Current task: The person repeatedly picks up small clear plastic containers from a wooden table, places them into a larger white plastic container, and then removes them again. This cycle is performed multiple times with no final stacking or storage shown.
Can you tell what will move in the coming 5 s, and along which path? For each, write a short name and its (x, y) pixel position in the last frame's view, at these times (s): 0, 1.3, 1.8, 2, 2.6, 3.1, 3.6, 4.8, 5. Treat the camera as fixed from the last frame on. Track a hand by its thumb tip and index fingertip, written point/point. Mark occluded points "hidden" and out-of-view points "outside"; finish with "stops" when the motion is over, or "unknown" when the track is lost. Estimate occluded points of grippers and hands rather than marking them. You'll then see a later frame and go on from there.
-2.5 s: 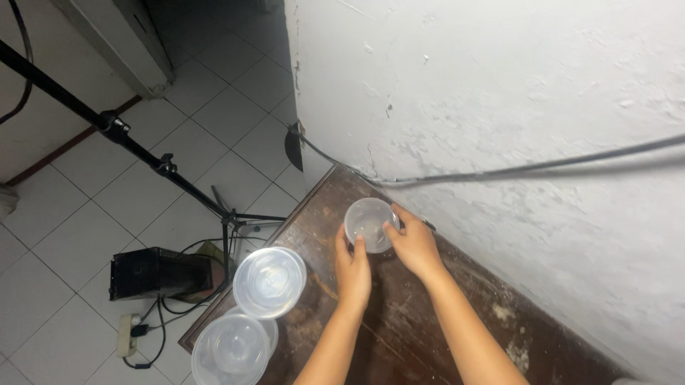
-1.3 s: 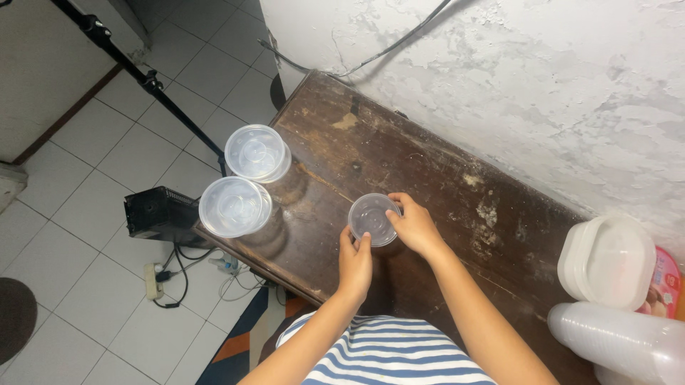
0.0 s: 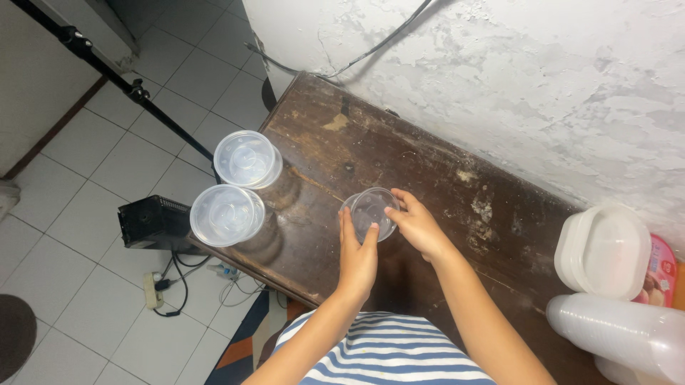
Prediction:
clear round plastic lid: (376, 214) outside outside outside (665, 373) (673, 379) outside (648, 372) (648, 372)
left hand: (374, 225)/(345, 207) (643, 374)/(613, 311) outside outside outside/(616, 351) outside/(617, 357) outside/(632, 374) (376, 255)/(375, 233) (342, 232)/(340, 215)
right hand: (387, 208)/(393, 191) outside outside outside (676, 360)/(669, 334) (684, 380)/(677, 345) outside (507, 272)/(495, 257) (447, 246)/(440, 232)

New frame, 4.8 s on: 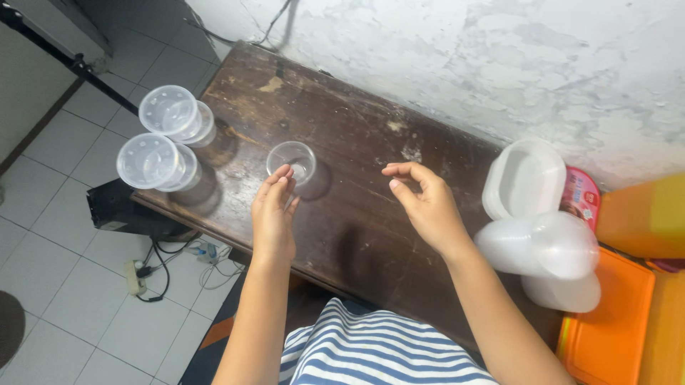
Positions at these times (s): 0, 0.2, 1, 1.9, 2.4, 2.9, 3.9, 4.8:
small clear plastic cup: (291, 165) (291, 165) (305, 168) (420, 159) (590, 241) (605, 259) (579, 260) (579, 263)
left hand: (280, 179)/(286, 165) (260, 169)/(263, 158) (282, 166)/(280, 164) (387, 168)/(385, 145) (551, 246)/(542, 209) (574, 265)/(557, 227) (555, 271)/(533, 228) (517, 226)/(498, 186)
right hand: (394, 185)/(386, 173) (350, 172)/(346, 162) (323, 173)/(333, 156) (442, 180)/(461, 148) (610, 271)/(639, 238) (624, 284)/(648, 253) (592, 286)/(620, 254) (596, 258)/(631, 223)

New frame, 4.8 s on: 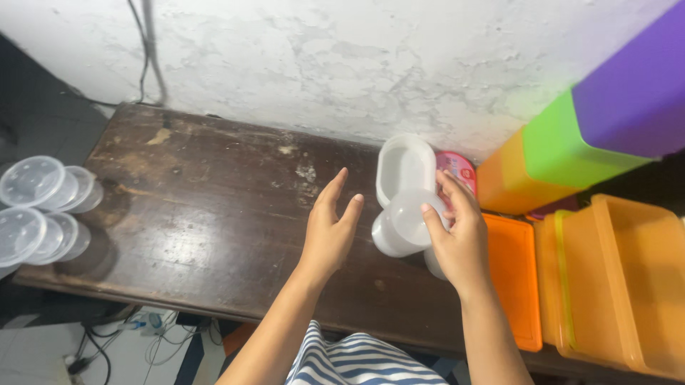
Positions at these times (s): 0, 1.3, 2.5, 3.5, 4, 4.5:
clear round plastic lid: (31, 181) (31, 181) (122, 153) (170, 181) (167, 150) (275, 152)
small clear plastic cup: (47, 185) (47, 185) (130, 158) (180, 188) (160, 194) (160, 194)
left hand: (359, 197)/(344, 169) (8, 164)/(2, 163) (97, 161)/(84, 156) (154, 191)/(140, 185) (140, 164)/(134, 151) (242, 170)/(240, 142)
right hand: (425, 208)/(441, 173) (75, 170)/(76, 142) (147, 154)/(160, 136) (188, 178)/(198, 161) (193, 151)/(203, 131) (309, 159)/(320, 134)

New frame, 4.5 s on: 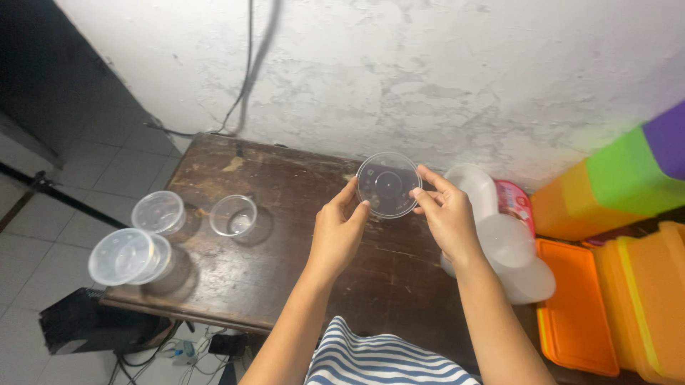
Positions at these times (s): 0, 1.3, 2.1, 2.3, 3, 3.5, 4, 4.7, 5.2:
clear round plastic lid: (389, 185) (584, 291) (539, 289) (539, 289) (521, 291) stops
small clear plastic cup: (234, 216) (234, 216) (234, 216) (234, 216) (234, 216) (234, 216) (234, 216) (251, 210) (280, 184)
left hand: (366, 202)/(356, 176) (582, 336)/(575, 298) (546, 323)/(523, 287) (543, 321)/(524, 283) (616, 295)/(595, 245) (385, 229)/(358, 199) (236, 225)/(217, 209) (239, 224)/(229, 213) (266, 204)/(253, 185)
right hand: (416, 192)/(420, 169) (593, 290)/(594, 273) (550, 290)/(547, 269) (552, 293)/(550, 270) (607, 238)/(607, 217) (431, 200)/(423, 179) (287, 201)/(285, 186) (264, 216)/(275, 199) (296, 195)/(312, 172)

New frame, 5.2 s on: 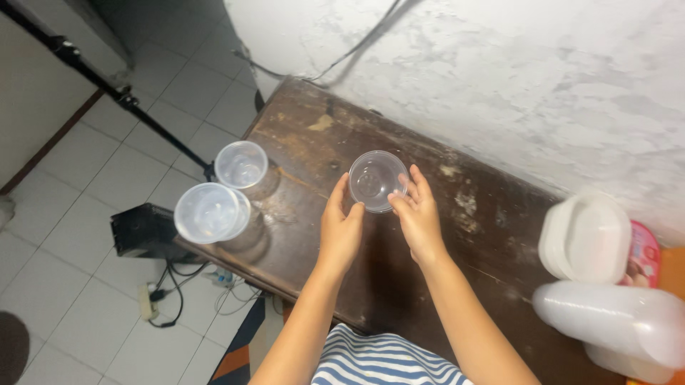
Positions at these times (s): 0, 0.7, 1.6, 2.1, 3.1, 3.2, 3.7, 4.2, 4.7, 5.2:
small clear plastic cup: (378, 181) outside (680, 341) (670, 341) hidden hidden hidden hidden hidden hidden
clear round plastic lid: (241, 164) (241, 164) (241, 164) (241, 164) (241, 164) (241, 164) (257, 172) (261, 168) (304, 163) (364, 220)
small clear plastic cup: (245, 170) (245, 170) (245, 170) (245, 170) (245, 170) (245, 170) (262, 177) (264, 173) (305, 168) (363, 223)
left hand: (360, 204)/(345, 175) outside (667, 369)/(646, 318) (654, 364)/(628, 308) (281, 193)/(252, 166) (252, 181)/(230, 158) (232, 159)/(224, 152) (233, 161)/(237, 149) (280, 156)/(283, 148) (344, 217)/(341, 209)
right hand: (393, 196)/(414, 168) outside outside outside (383, 194)/(377, 158) (342, 184)/(336, 153) (281, 175)/(288, 154) (277, 170)/(288, 154) (326, 166)/(335, 151) (383, 219)/(389, 205)

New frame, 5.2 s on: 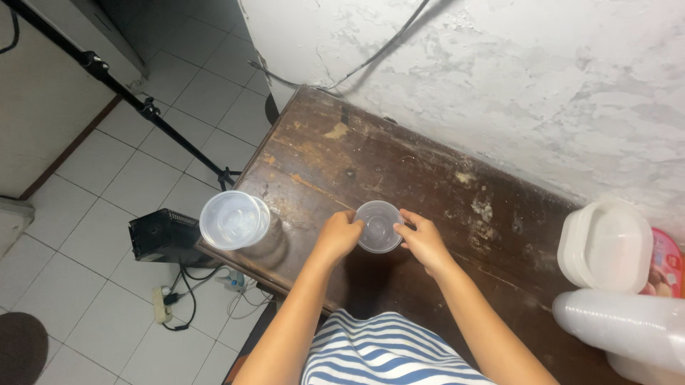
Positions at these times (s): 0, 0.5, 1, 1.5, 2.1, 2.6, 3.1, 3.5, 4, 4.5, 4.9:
clear round plastic lid: (378, 226) (380, 233) (402, 231) (608, 292) outside (660, 367) (648, 362) (644, 362) (656, 367) stops
left hand: (359, 223)/(355, 214) (359, 231)/(354, 221) (383, 234)/(372, 214) (599, 321)/(583, 271) outside outside/(667, 366) outside/(651, 358) outside/(661, 368) outside (562, 296)/(544, 257) (386, 232)/(371, 213)
right hand: (396, 225)/(402, 211) (398, 231)/(402, 218) (423, 234)/(429, 211) (660, 319)/(678, 285) outside outside (684, 384)/outside (684, 384)/outside outside (664, 305)/(674, 263) (433, 237)/(432, 211)

